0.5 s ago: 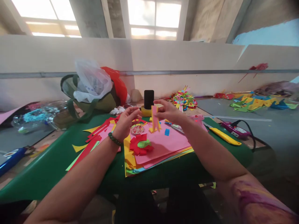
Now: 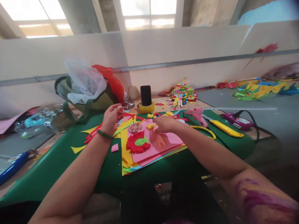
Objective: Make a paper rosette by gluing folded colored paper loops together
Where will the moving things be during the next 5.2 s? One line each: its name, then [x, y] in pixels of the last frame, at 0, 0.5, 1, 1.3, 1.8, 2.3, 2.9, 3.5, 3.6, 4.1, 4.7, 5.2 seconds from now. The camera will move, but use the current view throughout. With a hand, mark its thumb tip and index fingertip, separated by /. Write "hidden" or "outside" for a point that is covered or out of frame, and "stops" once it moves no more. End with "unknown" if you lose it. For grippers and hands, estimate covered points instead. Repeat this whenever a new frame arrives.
bunch of red and colored paper scraps: [95, 133] [95, 133] [95, 133] [95, 133] [95, 133] [95, 133] [95, 133] [95, 133] [95, 133] [95, 133] [107, 130] [105, 133]
left hand: [122, 107]/[120, 106] [93, 101]/[98, 103] [92, 104]/[95, 103] [98, 108]/[92, 101] [145, 137]/[130, 138] [133, 129]/[134, 124] [115, 123]/[109, 123] [113, 111]/[109, 106] [115, 112]/[112, 108] [127, 117]/[124, 116] [109, 118]/[108, 117] [111, 128]/[112, 121]
right hand: [155, 131]/[153, 126] [152, 109]/[151, 111] [155, 105]/[152, 101] [156, 106]/[152, 101] [151, 120]/[156, 121] [154, 136]/[161, 134] [154, 106]/[153, 110] [168, 96]/[161, 88] [170, 93]/[163, 86] [153, 122]/[153, 123] [154, 121]/[154, 122] [154, 124]/[154, 124]

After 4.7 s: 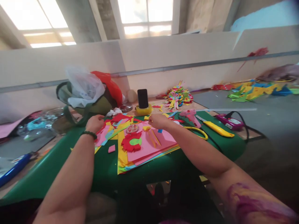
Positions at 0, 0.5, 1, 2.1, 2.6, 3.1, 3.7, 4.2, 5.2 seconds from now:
light blue paper strip: hidden hidden hidden [101, 117] [127, 119] [161, 95] [149, 102] [148, 104] [150, 103]
bunch of red and colored paper scraps: [104, 133] [101, 135] [92, 137] [95, 136] [95, 136] [96, 137] [91, 138] [100, 136] [98, 134]
left hand: [106, 121]/[106, 120] [108, 130]/[109, 124] [117, 128]/[116, 126] [98, 110]/[97, 114] [128, 116]/[126, 121] [93, 120]/[91, 117] [127, 127]/[126, 119] [109, 125]/[106, 123] [100, 120]/[101, 121]
right hand: [149, 123]/[150, 124] [149, 126]/[149, 126] [149, 118]/[149, 119] [146, 115]/[147, 118] [135, 113]/[135, 116] [161, 93]/[164, 95] [144, 102]/[148, 105] [147, 101]/[153, 104] [149, 101]/[154, 103]

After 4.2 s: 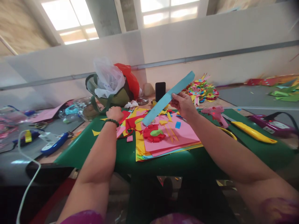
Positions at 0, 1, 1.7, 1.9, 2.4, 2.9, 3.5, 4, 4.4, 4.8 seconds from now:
light blue paper strip: [169, 97] [171, 96] [159, 103] [158, 106] [152, 108] [145, 118] [156, 115] stops
bunch of red and colored paper scraps: [120, 124] [118, 122] [112, 123] stops
left hand: [128, 115]/[125, 113] [120, 110]/[120, 111] [155, 114]/[154, 117] [150, 119]/[148, 121] [153, 110]/[158, 115] [154, 108]/[156, 110] [160, 116]/[159, 119] [160, 117]/[162, 121] [160, 118]/[162, 122] [160, 119]/[159, 124]
right hand: [168, 93]/[174, 97] [170, 93]/[175, 96] [156, 103]/[160, 104] [165, 96]/[169, 99] [165, 96]/[164, 100] [153, 115]/[147, 109] [160, 104]/[163, 97] [159, 109]/[162, 99] [158, 111]/[160, 99] [161, 105]/[163, 100]

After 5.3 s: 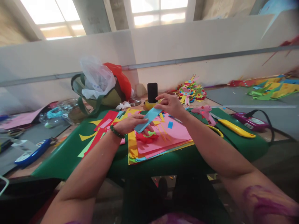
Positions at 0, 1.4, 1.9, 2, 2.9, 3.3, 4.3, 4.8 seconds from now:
scissors with red and yellow handles: [206, 127] [194, 126] [221, 122] [219, 124] [191, 141] [186, 139] [189, 130] [186, 125]
light blue paper strip: [148, 119] [145, 114] [144, 114] [145, 114] [148, 118] [151, 122] [136, 105] [133, 105]
short light blue paper strip: hidden hidden hidden hidden hidden hidden [141, 101] [155, 103]
left hand: [151, 120]/[152, 125] [146, 119]/[144, 123] [146, 117]/[144, 122] [146, 118]/[145, 123] [149, 122]/[146, 131] [152, 127]/[149, 137] [144, 109]/[142, 109] [136, 104]/[139, 106]
right hand: [153, 107]/[155, 101] [199, 132]/[198, 124] [221, 137]/[213, 115] unknown

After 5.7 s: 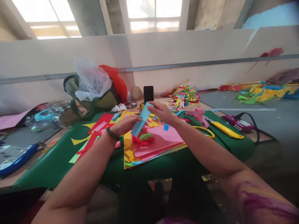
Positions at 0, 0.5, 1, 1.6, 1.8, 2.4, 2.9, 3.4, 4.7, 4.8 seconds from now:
light blue paper strip: [142, 119] [138, 116] [144, 117] [143, 121] [143, 120] [141, 121] [144, 121] [140, 129] [142, 131] [143, 131]
left hand: [142, 119]/[145, 122] [140, 117]/[142, 121] [142, 122]/[140, 124] [142, 128]/[142, 129] [141, 127]/[139, 128] [141, 113]/[143, 128] [143, 121]/[140, 129] [150, 124]/[146, 131] [152, 129]/[145, 135] [152, 129]/[145, 135]
right hand: [146, 104]/[145, 104] [163, 105]/[162, 103] [151, 115]/[153, 115] [151, 118]/[151, 118] [152, 116]/[148, 114] [152, 117]/[147, 114] [154, 112]/[150, 114] [150, 124]/[150, 121] [149, 129]/[149, 127] [147, 128]/[150, 129]

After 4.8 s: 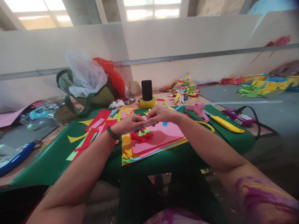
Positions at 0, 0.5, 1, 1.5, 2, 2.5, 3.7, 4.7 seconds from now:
scissors with red and yellow handles: [196, 123] [196, 123] [196, 123] [196, 123] [196, 123] [196, 123] hidden [205, 131]
light blue paper strip: [140, 127] [138, 124] [140, 124] [141, 122] [141, 120] [143, 105] [128, 105] [128, 104]
left hand: [150, 124]/[143, 131] [147, 121]/[142, 128] [146, 125]/[142, 130] [145, 124]/[142, 128] [143, 125]/[140, 127] [128, 114]/[125, 115] [137, 106]/[134, 107] [135, 105]/[132, 106]
right hand: [145, 124]/[148, 125] [150, 109]/[154, 112] [149, 120]/[151, 118] [150, 118]/[153, 117] [151, 117]/[154, 116] [154, 106]/[158, 106] unknown

